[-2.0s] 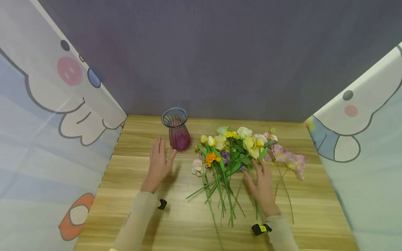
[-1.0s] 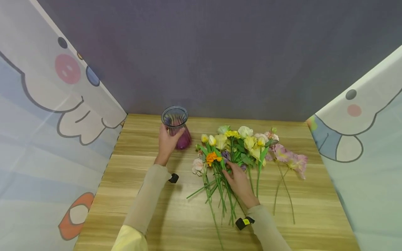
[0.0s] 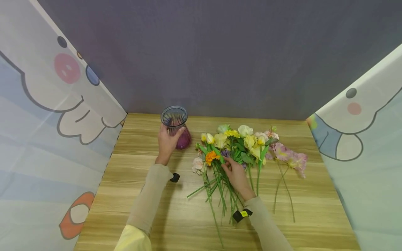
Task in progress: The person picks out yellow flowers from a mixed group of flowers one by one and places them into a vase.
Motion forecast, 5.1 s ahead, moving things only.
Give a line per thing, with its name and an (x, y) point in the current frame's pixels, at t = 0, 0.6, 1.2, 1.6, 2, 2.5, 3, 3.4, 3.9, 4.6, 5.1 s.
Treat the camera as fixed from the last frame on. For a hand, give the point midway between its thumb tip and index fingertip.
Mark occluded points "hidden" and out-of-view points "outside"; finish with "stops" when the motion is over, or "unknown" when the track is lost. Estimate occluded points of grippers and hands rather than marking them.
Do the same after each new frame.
pale yellow tulip: (210, 139) (239, 95) (239, 68) (186, 94) stops
orange carnation: (212, 158) (212, 158) (212, 158) (212, 158) (212, 158) (212, 157) (213, 156) (214, 157) (215, 156) (224, 141) (238, 124)
right hand: (222, 164) (228, 130) (213, 97) (198, 118) (204, 150) (211, 160) (216, 166) (217, 167) (218, 166) (225, 152) (232, 132)

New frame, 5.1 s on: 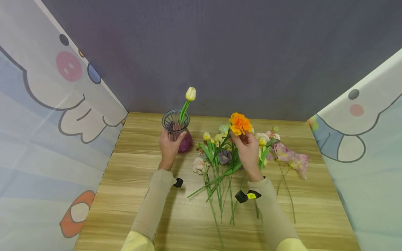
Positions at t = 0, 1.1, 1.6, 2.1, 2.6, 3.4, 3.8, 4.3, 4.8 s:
orange carnation: (241, 124) (204, 104) (181, 117) stops
pale yellow tulip: (207, 137) (207, 137) (207, 137) (207, 137) (207, 136) (207, 129) (215, 119) (249, 101) (291, 97)
right hand: (234, 133) (199, 107) (191, 135) (205, 155) (209, 160) (211, 153) (214, 146) (229, 126) (247, 107)

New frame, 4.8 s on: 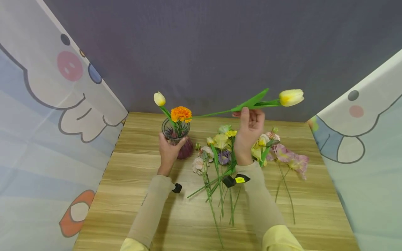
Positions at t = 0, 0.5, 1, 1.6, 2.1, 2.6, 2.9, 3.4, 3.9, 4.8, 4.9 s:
pale yellow tulip: (291, 98) (236, 88) (199, 104) (187, 106) stops
pale yellow tulip: (210, 141) (210, 141) (210, 141) (210, 141) (210, 141) (210, 141) (210, 141) (210, 142) (210, 142) (221, 127) (223, 124)
right hand: (247, 107) (210, 108) (189, 120) (194, 134) (203, 150) (208, 160) (212, 163) (215, 163) (216, 164) (219, 152) (221, 150)

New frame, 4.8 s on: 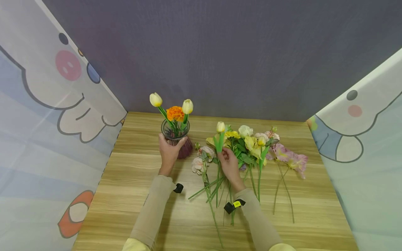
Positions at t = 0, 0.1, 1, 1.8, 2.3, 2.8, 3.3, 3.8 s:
pale yellow tulip: (220, 127) (223, 124) (283, 101) (217, 102) (182, 123) (180, 119) stops
right hand: (219, 152) (220, 149) (244, 112) (197, 112) (185, 125) (196, 137) (208, 147) (229, 149)

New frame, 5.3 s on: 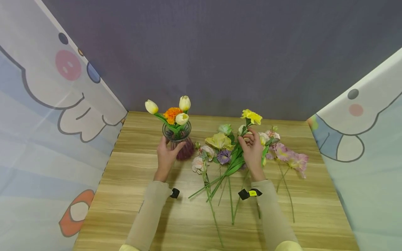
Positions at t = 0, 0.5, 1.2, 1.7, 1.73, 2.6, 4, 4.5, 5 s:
yellow carnation: (252, 116) (290, 110) (311, 104) (259, 90) (254, 90) (203, 110) (205, 105) stops
right hand: (245, 132) (271, 117) (285, 106) (241, 98) (236, 99) (193, 122) (231, 142) (272, 151) (266, 161)

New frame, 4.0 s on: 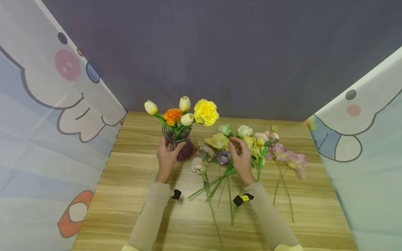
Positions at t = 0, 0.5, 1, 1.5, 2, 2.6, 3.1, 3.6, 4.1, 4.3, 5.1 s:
pale yellow tulip: (260, 142) (260, 142) (260, 142) (259, 141) (259, 142) (272, 128) (286, 108) (303, 91) (250, 92) (219, 98) (196, 111)
right hand: (231, 142) (271, 151) (265, 161) (264, 159) (261, 159) (272, 147) (277, 128) (275, 108) (226, 110) (207, 115) (191, 124)

